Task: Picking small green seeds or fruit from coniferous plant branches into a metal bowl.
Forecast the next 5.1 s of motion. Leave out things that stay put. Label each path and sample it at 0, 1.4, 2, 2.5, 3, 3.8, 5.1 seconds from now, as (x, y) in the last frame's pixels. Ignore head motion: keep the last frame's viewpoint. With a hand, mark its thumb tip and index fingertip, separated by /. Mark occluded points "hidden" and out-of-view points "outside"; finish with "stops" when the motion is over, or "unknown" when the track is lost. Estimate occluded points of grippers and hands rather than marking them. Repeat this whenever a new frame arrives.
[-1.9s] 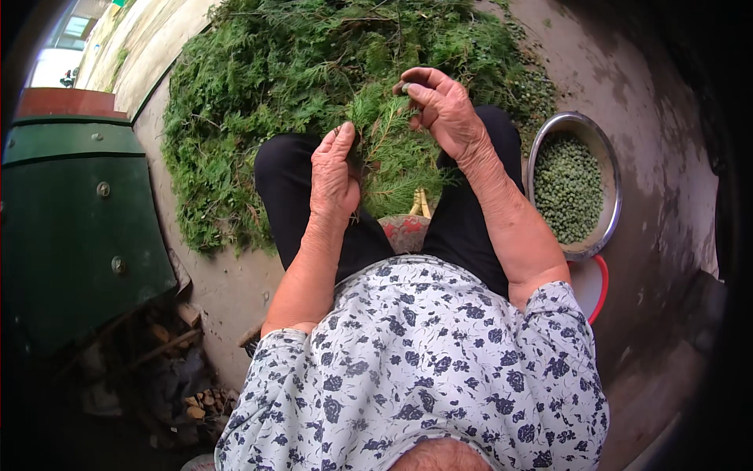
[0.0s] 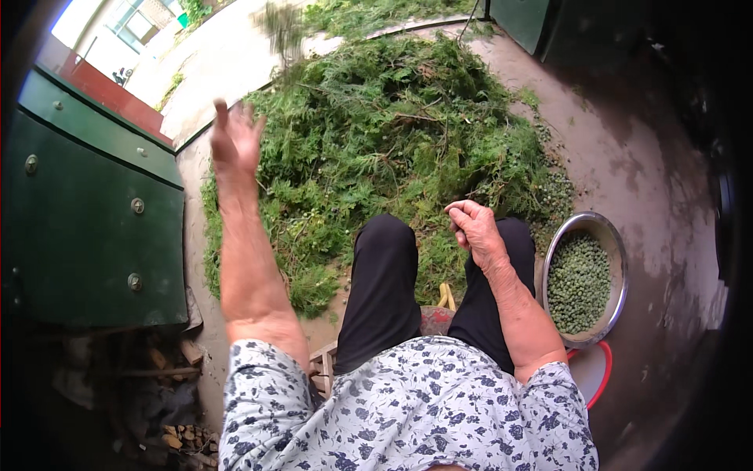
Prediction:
forked conifer branch with bare woody stem: hidden (497, 170) (497, 170) (497, 170) (468, 169) (414, 185) (449, 168)
left hand: (219, 123)/(229, 118) (402, 206)/(401, 205) (483, 195)/(486, 182) (475, 184)/(473, 164) (440, 170)/(438, 146) (370, 141)/(365, 116) (402, 121)/(394, 79)
right hand: (448, 209)/(443, 211) (499, 202)/(491, 202) (503, 216)/(493, 216) (511, 215)/(500, 216) (501, 211)/(492, 212) (486, 202)/(478, 203) (430, 204)/(445, 206)

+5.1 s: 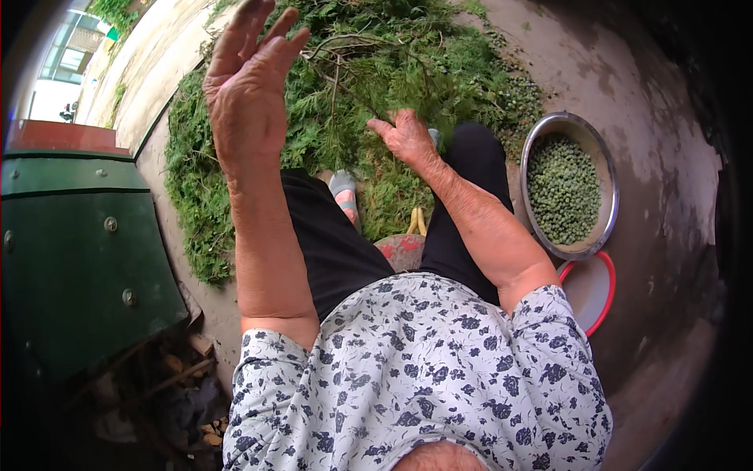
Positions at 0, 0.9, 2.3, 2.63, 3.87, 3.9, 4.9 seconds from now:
forked conifer branch with bare woody stem: (365, 78) (348, 114) (356, 129) (358, 133) (368, 124) (366, 123) (354, 133)
left hand: (274, 40)/(263, 4) (359, 131)/(358, 125) (371, 139)/(363, 126) (381, 150)/(370, 134) (360, 132)/(368, 117) (363, 129)/(371, 114) (361, 134)/(349, 146)
right hand: (369, 127)/(388, 125) (358, 150)/(381, 161) (376, 126)/(377, 132) (373, 123)/(375, 129) (392, 122)/(381, 129) (391, 123)/(380, 131) (392, 123)/(386, 116)

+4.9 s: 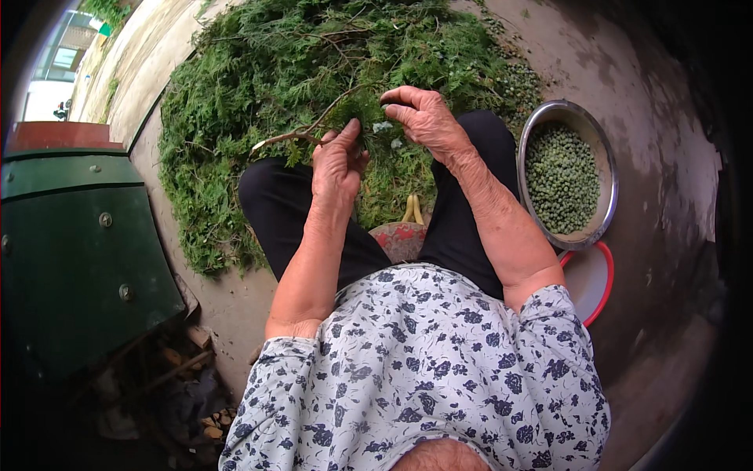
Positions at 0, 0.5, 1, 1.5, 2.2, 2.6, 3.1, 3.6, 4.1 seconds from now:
handful of small green seeds: hidden hidden hidden hidden (418, 116) (417, 116) (417, 115) (405, 139) hidden
left hand: (354, 119)/(341, 131) (362, 130)/(341, 136) (362, 131)/(340, 139) (358, 129)/(336, 137) (348, 127)/(328, 137) (349, 125)/(329, 135) (347, 122)/(327, 132) (331, 123)/(335, 123) (347, 126)/(330, 132)
right hand: (385, 107)/(380, 100) (406, 88)/(408, 84) (377, 123)/(377, 108) (398, 91)/(394, 91) (408, 90)/(406, 88) (378, 107)/(382, 111) (413, 81)/(411, 91) (391, 103)/(384, 114) (384, 113)/(389, 110)

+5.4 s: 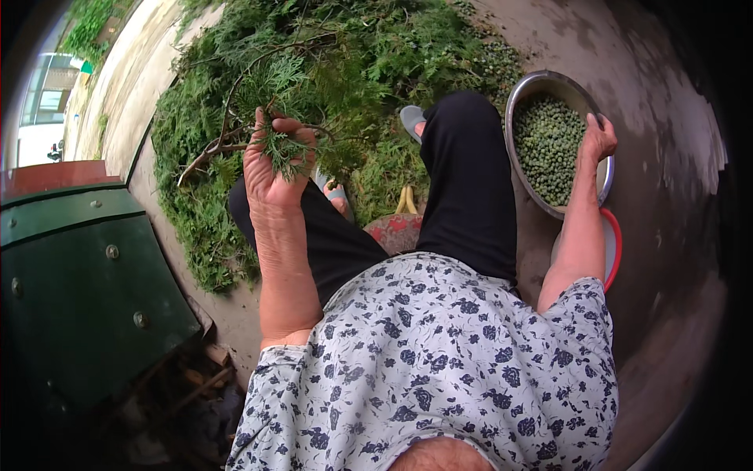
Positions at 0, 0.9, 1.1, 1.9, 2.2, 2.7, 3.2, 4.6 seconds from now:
forked conifer branch with bare woody stem: (282, 112) (289, 96) (313, 95) (308, 126) (303, 126) (308, 124) (317, 126) (290, 126)
left hand: (255, 117)/(263, 116) (267, 89)/(282, 84) (294, 86)/(295, 92) (310, 115)/(320, 116) (298, 118)/(307, 114) (319, 120)/(326, 123) (330, 127)/(331, 130) (296, 123)/(302, 123)
right hand: (591, 114)/(597, 112) (331, 155)/(345, 145) (341, 145)/(353, 144) (361, 94)/(360, 111) (389, 74)/(385, 83) (374, 106)/(372, 101) (403, 70)/(402, 70) (357, 114)/(344, 109)

